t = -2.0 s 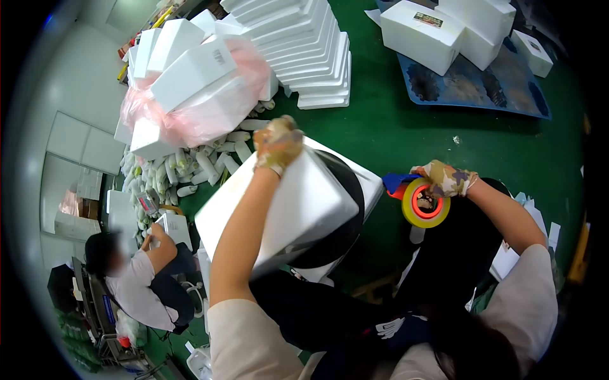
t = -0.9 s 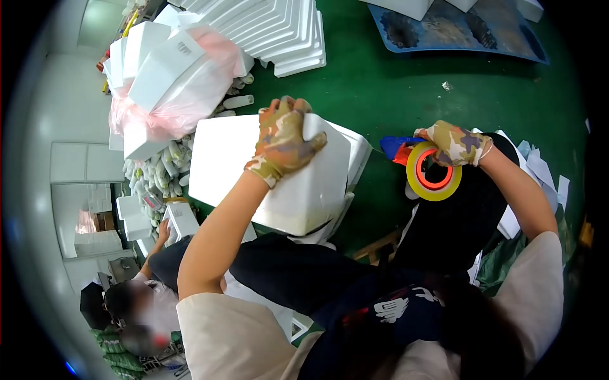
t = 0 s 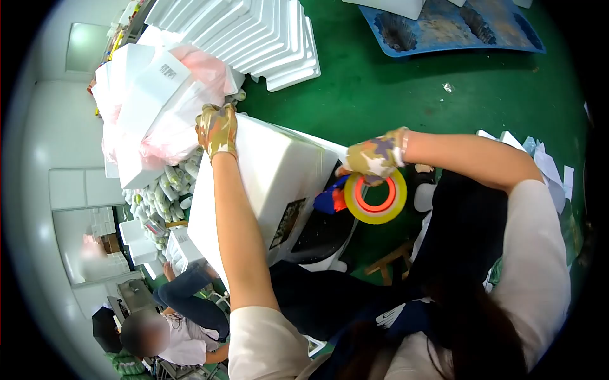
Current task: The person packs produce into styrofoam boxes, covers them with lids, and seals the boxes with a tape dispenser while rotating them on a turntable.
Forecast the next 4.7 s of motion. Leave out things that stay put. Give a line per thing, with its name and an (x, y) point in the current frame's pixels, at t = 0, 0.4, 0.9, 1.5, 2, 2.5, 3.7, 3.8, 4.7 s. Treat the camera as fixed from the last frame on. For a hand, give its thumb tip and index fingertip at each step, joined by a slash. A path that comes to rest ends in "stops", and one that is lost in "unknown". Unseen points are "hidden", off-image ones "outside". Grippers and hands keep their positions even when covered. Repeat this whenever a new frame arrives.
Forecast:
tape dispenser with yellow tape roll: (371, 195) (335, 224) (407, 134) (295, 103) (441, 73) outside (225, 328) (205, 318) (532, 206)
taped white foam box with labeled lid: (262, 195) (260, 187) (262, 185) (265, 187) (328, 62) outside stops
white foam box of net-wrapped produce: hidden hidden (258, 344) (258, 344) hidden hidden (235, 346) (207, 334) (308, 215)
left hand: (228, 106)/(217, 111) (235, 105)/(222, 108) (319, 197)/(312, 176) (270, 263)/(268, 257) (217, 59)/(214, 43) (261, 81)/(245, 62) (264, 350)/(264, 348) (236, 342)/(236, 340) (287, 276)/(296, 270)
right hand: (370, 184)/(341, 175) (328, 216)/(300, 223) (410, 125)/(388, 103) (268, 118)/(268, 114) (426, 52)/(399, 45) (452, 3)/(437, 2) (223, 334)/(232, 327) (203, 324)/(207, 316) (536, 207)/(527, 204)

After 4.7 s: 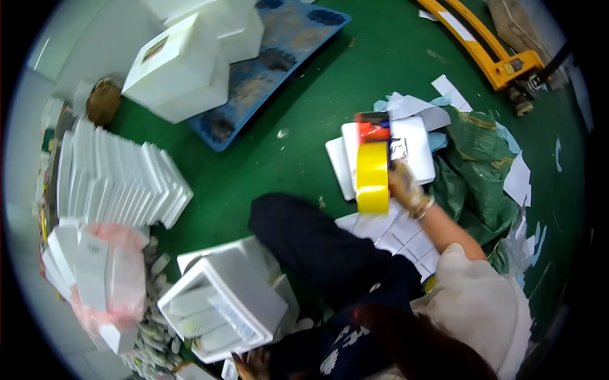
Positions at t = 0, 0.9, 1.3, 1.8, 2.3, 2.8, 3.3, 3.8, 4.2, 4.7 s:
tape dispenser with yellow tape roll: (373, 171) (347, 155) (304, 165) (270, 147) (278, 144) (276, 90) (143, 269) (155, 278) (157, 238) (165, 232)
white foam box of net-wrapped produce: (224, 306) (205, 285) (200, 299) (215, 296) (215, 296) (215, 296) (215, 296) (215, 296) (215, 296) (218, 303)
white foam lid with picture label: (366, 160) (304, 162) (267, 174) (246, 174) (244, 175) (189, 179) (179, 315) (189, 319) (181, 324) (197, 306)
left hand: (234, 352)/(247, 346) (250, 338)/(245, 331) (232, 324)/(213, 326) (244, 307)/(239, 301) (222, 192)/(215, 200) (188, 249)/(166, 261) (207, 352)/(214, 352) (202, 359)/(211, 361) (137, 322)/(126, 325) (152, 272)/(164, 284)
right hand: (373, 171)/(369, 174) (349, 155)/(357, 152) (305, 168)/(305, 171) (269, 146)/(275, 140) (278, 147)/(279, 146) (256, 110)/(248, 109) (143, 271)/(147, 267) (154, 280)/(162, 272) (154, 236)/(154, 222) (162, 227)/(153, 217)

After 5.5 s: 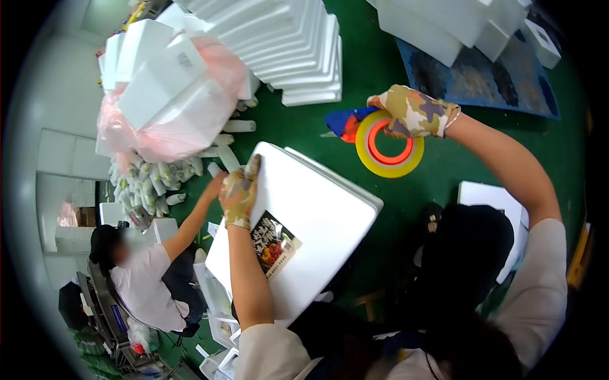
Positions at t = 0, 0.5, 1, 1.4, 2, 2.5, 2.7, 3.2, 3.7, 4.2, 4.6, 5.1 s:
tape dispenser with yellow tape roll: (385, 142) (310, 125) (312, 132) (426, 188) (374, 193) (373, 194) (422, 260) (426, 285) (421, 255) (436, 324) (379, 328) (353, 343)
white foam box of net-wrapped produce: (297, 233) (288, 230) (288, 232) (295, 233) (288, 256) (282, 242) (280, 250) (270, 268) (291, 276) (296, 287) (286, 281) (276, 300)
white foam lid with picture label: (290, 233) (284, 232) (284, 234) (288, 236) (270, 253) (272, 239) (269, 247) (240, 263) (279, 273) (280, 285) (269, 280) (259, 299)
left hand: (256, 161)/(247, 174) (268, 150)/(235, 137) (273, 157)/(262, 147) (272, 157)/(260, 148) (262, 202)/(228, 177) (325, 296)/(300, 253) (333, 285)/(301, 244) (264, 149)/(238, 138) (239, 217)/(219, 201) (299, 250)/(274, 229) (294, 252)/(274, 230) (280, 258)/(266, 240)
right hand: (390, 129)/(372, 107) (311, 118)/(294, 103) (313, 126)/(293, 112) (434, 174)/(415, 149) (386, 187)/(381, 159) (382, 185)/(358, 158) (434, 249)/(417, 222) (440, 276)/(434, 248) (436, 240)/(423, 214) (452, 313)/(437, 296) (387, 316)/(367, 305) (357, 335)/(344, 324)

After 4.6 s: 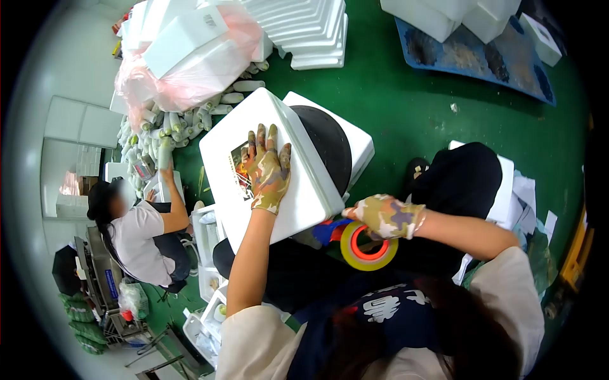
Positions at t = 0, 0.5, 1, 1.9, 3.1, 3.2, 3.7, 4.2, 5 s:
tape dispenser with yellow tape roll: (364, 244) (338, 267) (337, 283) (299, 112) (343, 112) (371, 123) (369, 110) (399, 195) (313, 176)
white foam box of net-wrapped produce: (276, 173) (266, 180) (275, 191) (282, 172) (218, 163) (231, 160) (235, 143) (238, 156) (211, 164)
white foam lid with picture label: (261, 169) (251, 176) (259, 179) (276, 169) hidden hidden (275, 160) (273, 142) hidden
left hand: (286, 146)/(271, 127) (274, 149)/(264, 135) (277, 136)/(268, 127) (292, 244)/(295, 239) (270, 148)/(265, 102) (273, 110)/(256, 79) (167, 138)/(157, 135) (216, 79)/(197, 81) (146, 112)/(150, 100)
right hand: (373, 231)/(352, 215) (342, 256)/(329, 239) (345, 275)/(330, 254) (311, 107)/(287, 91) (347, 104)/(319, 89) (376, 116)/(348, 97) (376, 102)/(355, 80) (409, 181)/(386, 155) (335, 152)/(294, 121)

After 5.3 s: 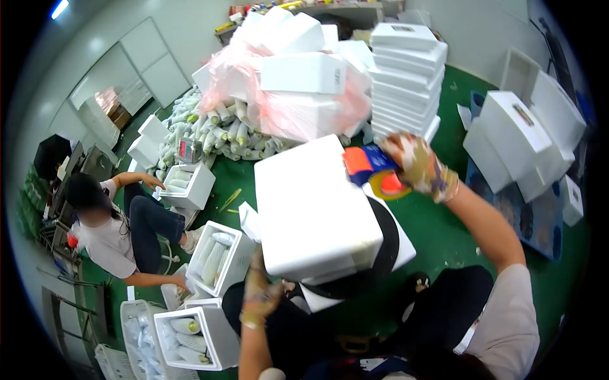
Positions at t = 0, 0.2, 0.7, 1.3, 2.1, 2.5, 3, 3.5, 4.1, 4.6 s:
tape dispenser with yellow tape roll: (379, 175) (380, 183) (367, 206) (451, 296) (437, 233) (435, 258) (365, 286) (402, 192) (444, 219) (563, 162)
white foam box of net-wrapped produce: (316, 209) (318, 206) (318, 238) (364, 251) (355, 209) (369, 204) (366, 204) (301, 221) (372, 184) (535, 88)
white foam lid with picture label: hidden hidden hidden hidden (354, 241) (369, 237) (374, 235) (331, 245) (359, 211) (538, 65)
left hand: (287, 278)/(264, 247) (306, 259)/(294, 255) (290, 204)/(267, 187) (415, 245)/(416, 215) (350, 219)/(346, 182) (391, 215)/(394, 188) (396, 211)/(401, 195) (286, 301)/(277, 294) (305, 192)/(301, 183) (504, 81)/(506, 71)
right hand: (393, 171)/(381, 143) (383, 191)/(384, 167) (370, 202)/(367, 183) (456, 291)/(451, 271) (446, 229)/(440, 211) (444, 250)/(433, 233) (369, 273)/(354, 262) (404, 192)/(398, 186) (429, 192)/(415, 190) (560, 166)/(549, 156)

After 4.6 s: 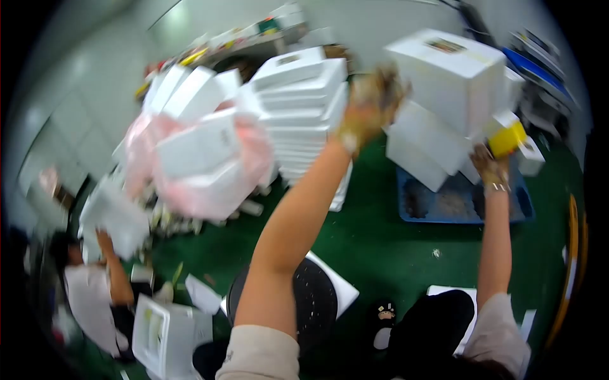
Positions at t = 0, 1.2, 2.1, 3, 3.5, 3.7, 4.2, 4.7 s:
tape dispenser with yellow tape roll: (506, 139) (402, 249) (351, 248) (442, 221) (404, 283) (325, 343) (340, 305) (297, 298)
round black turntable: (290, 299) (270, 303) (292, 307) (316, 264) (316, 264) (316, 264) (316, 264) hidden
plain white foam box: (335, 290) (292, 300) (314, 296) (280, 296) stops
left hand: (396, 90)/(397, 76) (221, 277)/(212, 264) (251, 313)/(258, 314) (177, 321)/(163, 315) (199, 365)/(193, 363) outside (308, 366)/(309, 365) outside
right hand: (504, 144)/(487, 140) (396, 252)/(390, 241) (355, 243)/(345, 245) (437, 229)/(427, 221) (410, 293)/(395, 285) (313, 332)/(316, 337) (345, 296)/(337, 296) (295, 294)/(293, 292)

